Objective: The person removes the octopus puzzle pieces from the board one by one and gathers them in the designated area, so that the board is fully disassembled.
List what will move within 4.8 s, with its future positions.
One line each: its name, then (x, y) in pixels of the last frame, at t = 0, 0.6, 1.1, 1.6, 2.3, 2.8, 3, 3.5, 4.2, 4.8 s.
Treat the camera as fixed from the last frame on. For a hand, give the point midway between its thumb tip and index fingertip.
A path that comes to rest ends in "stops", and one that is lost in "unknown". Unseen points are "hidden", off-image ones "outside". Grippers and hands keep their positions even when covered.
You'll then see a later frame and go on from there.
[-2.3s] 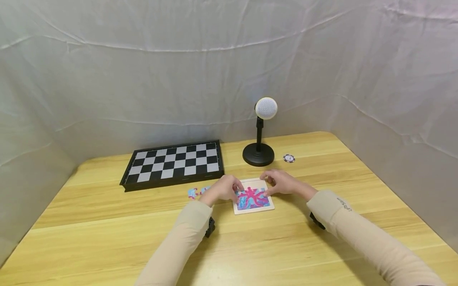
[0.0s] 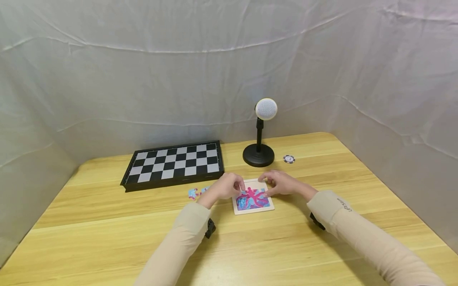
blue puzzle edge piece with pink tentacle: (242, 195) (241, 194) (241, 194) (239, 192) (230, 194) (218, 197) (212, 199) (200, 203) (194, 207) (195, 207)
left hand: (243, 192) (243, 199) (242, 198) (240, 196) (229, 192) (218, 193) (212, 194) (200, 198) (193, 203) (192, 201)

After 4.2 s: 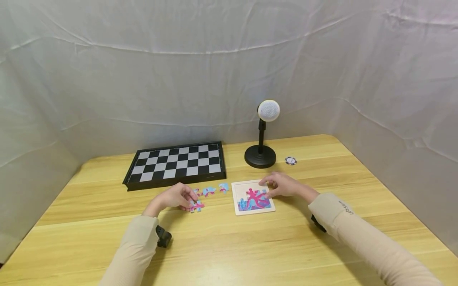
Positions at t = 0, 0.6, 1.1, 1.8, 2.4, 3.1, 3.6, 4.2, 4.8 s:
left hand: (195, 203) (193, 201) (198, 194) (217, 189) (235, 188) (249, 189) stops

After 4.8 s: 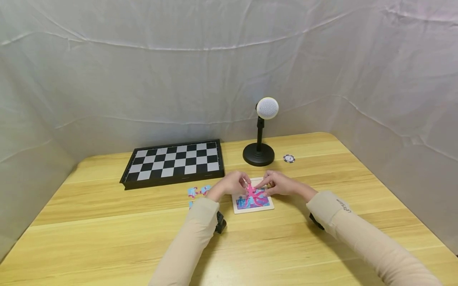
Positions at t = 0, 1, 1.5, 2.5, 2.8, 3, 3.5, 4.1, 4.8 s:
pink octopus body puzzle piece: (250, 192) (250, 192) (246, 190) (222, 192) (216, 195) (213, 199) (209, 202) stops
left hand: (249, 190) (249, 185) (246, 183) (220, 185) (214, 188) (212, 192) (209, 196) (209, 194) (223, 190)

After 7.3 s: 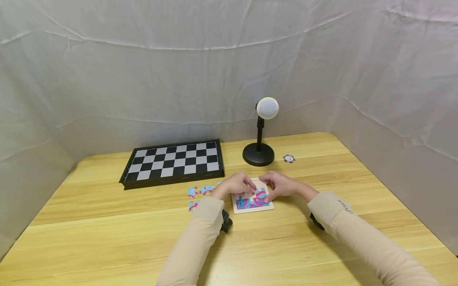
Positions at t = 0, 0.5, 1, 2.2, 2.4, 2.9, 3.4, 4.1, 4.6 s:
blue puzzle edge piece with curved pink stripe: (260, 193) (261, 192) (261, 191) (249, 191) (245, 190) (232, 192) (224, 196) (223, 199) (223, 201)
left hand: (256, 191) (257, 189) (258, 188) (247, 186) (242, 186) (230, 188) (222, 191) stops

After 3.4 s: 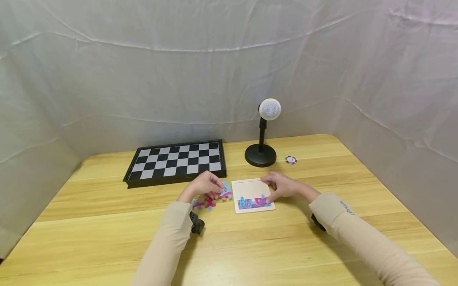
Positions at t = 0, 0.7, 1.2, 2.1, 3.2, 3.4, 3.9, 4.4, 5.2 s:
left hand: (224, 190) (224, 195) (225, 194) (240, 193) (243, 202) stops

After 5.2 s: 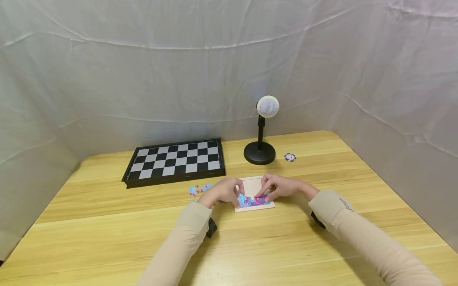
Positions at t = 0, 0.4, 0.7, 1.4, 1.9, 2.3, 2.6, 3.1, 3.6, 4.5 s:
blue and purple puzzle corner piece: (243, 201) (243, 201) (240, 200) (228, 201) (214, 204) (202, 210) (198, 212) (195, 216) stops
left hand: (242, 201) (242, 194) (240, 193) (227, 195) (214, 196) (203, 201) (199, 204) (195, 209) (195, 206) (215, 194)

